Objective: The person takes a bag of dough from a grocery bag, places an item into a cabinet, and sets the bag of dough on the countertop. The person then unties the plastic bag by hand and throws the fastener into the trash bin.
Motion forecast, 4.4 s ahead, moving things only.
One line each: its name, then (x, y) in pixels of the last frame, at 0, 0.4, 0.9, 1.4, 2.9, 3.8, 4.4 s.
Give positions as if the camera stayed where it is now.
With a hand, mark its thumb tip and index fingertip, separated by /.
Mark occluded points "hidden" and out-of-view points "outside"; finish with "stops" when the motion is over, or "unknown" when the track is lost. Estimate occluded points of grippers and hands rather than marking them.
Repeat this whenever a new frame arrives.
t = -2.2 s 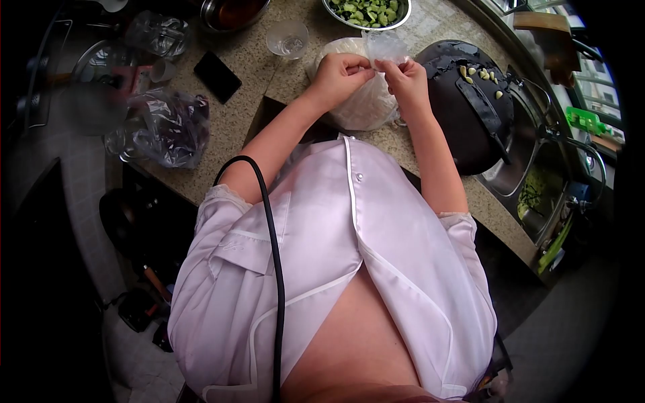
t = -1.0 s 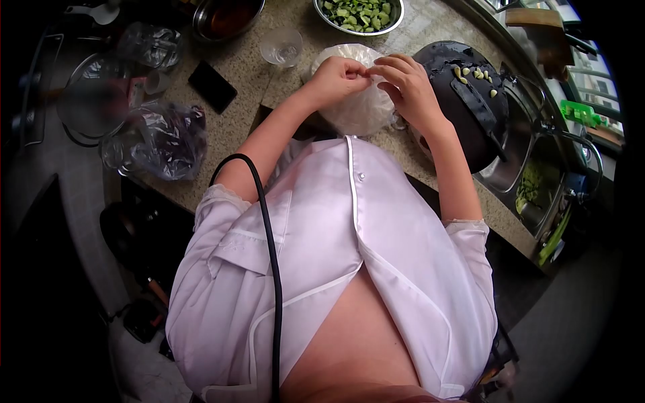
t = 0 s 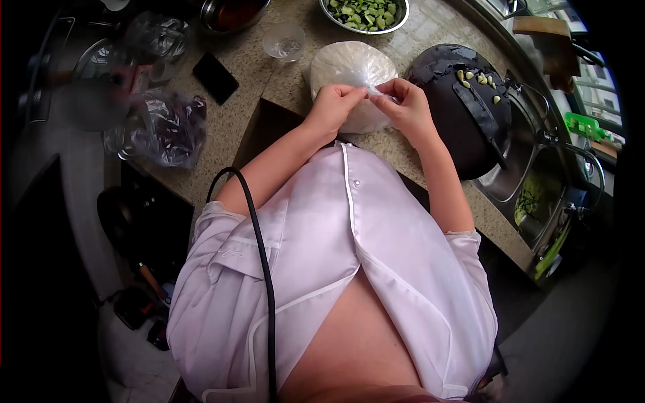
left hand: (363, 89)/(369, 98) (365, 88)/(365, 93) (356, 79)/(357, 78) (367, 78)/(366, 74) (361, 77)/(359, 72) (361, 76)/(359, 72) (369, 80)/(364, 73)
right hand: (374, 97)/(379, 93) (377, 96)/(380, 94) (391, 80)/(387, 76) (393, 58)/(395, 43) (369, 82)/(369, 82) (370, 81)/(369, 81) (377, 74)/(377, 82)

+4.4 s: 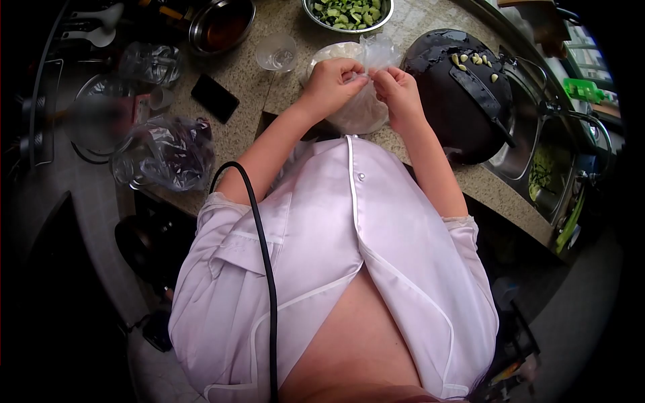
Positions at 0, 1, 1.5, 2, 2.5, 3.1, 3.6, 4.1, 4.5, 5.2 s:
clear plastic bag of dough: (357, 91) (360, 86) (353, 91) (350, 91) (349, 92) (348, 92) (343, 91) (338, 87) stops
right hand: (372, 72)/(374, 81) (381, 81)/(383, 75) (379, 79)/(379, 75) (381, 81)/(378, 75) (376, 76)/(371, 69) (371, 69)/(365, 65) (369, 70)/(365, 67) (369, 68)/(364, 65) (368, 73)/(368, 71) (369, 75)/(370, 77)

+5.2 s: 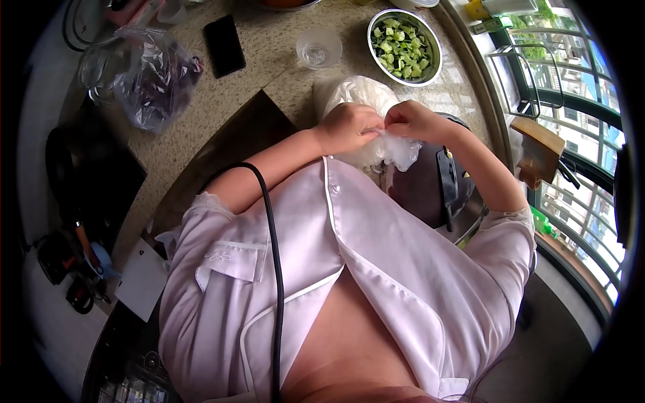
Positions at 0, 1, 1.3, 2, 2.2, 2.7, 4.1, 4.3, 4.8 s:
clear plastic bag of dough: (359, 119) (363, 124) (367, 126) (367, 135) stops
right hand: (390, 132)/(388, 132) (399, 120)/(396, 125) (418, 133)/(416, 132) (389, 136)/(389, 136) (387, 135)/(389, 134) (389, 134)/(392, 133) (383, 136)/(386, 135) (382, 135)/(384, 134) (385, 130)/(384, 130)

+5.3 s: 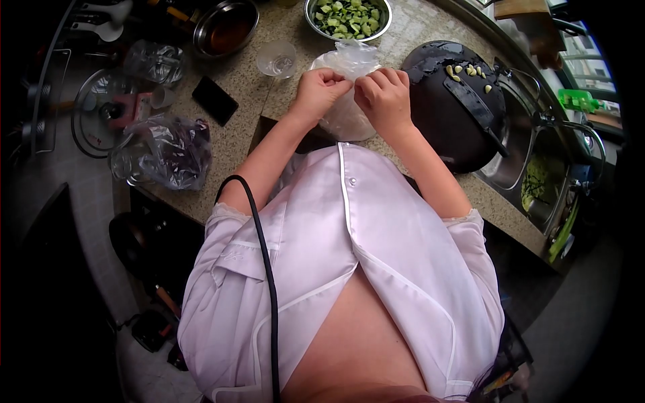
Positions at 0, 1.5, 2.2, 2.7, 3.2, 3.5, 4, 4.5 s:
left hand: (351, 84)/(350, 82) (312, 108)/(310, 108) (445, 233)/(458, 241) (474, 328)/(474, 330) (502, 320)/(503, 320) (521, 309)/(522, 308) (526, 282)/(525, 281) (520, 278)/(521, 272)
right hand: (360, 89)/(364, 88) (404, 138)/(403, 139) (455, 269)/(455, 271) (465, 335)/(465, 337) (500, 330)/(500, 330) (503, 325)/(503, 323) (498, 326)/(497, 325) (494, 319)/(493, 318)

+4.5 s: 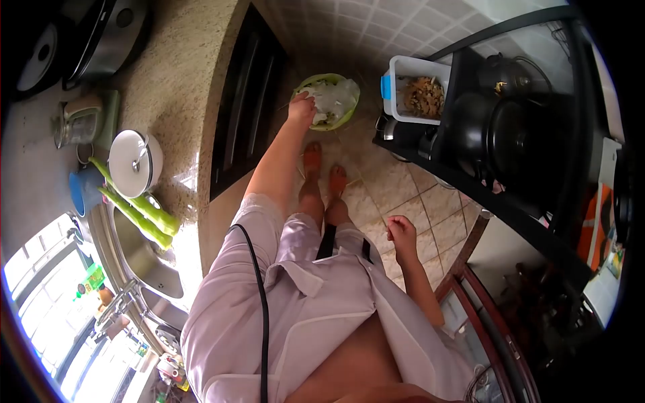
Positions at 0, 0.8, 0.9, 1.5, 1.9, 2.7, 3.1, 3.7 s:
left hand: (312, 103)/(306, 90) (308, 95)/(306, 90) (306, 98)/(307, 95) (313, 104)/(313, 95) (314, 94)/(311, 93) (297, 111)/(307, 109) (251, 261)/(259, 252) (245, 351)/(248, 347)
right hand: (389, 221)/(388, 220) (384, 213)/(381, 211) (384, 212)/(382, 210) (386, 212)/(383, 211) (388, 209)/(386, 209) (362, 205)/(359, 203) outside outside

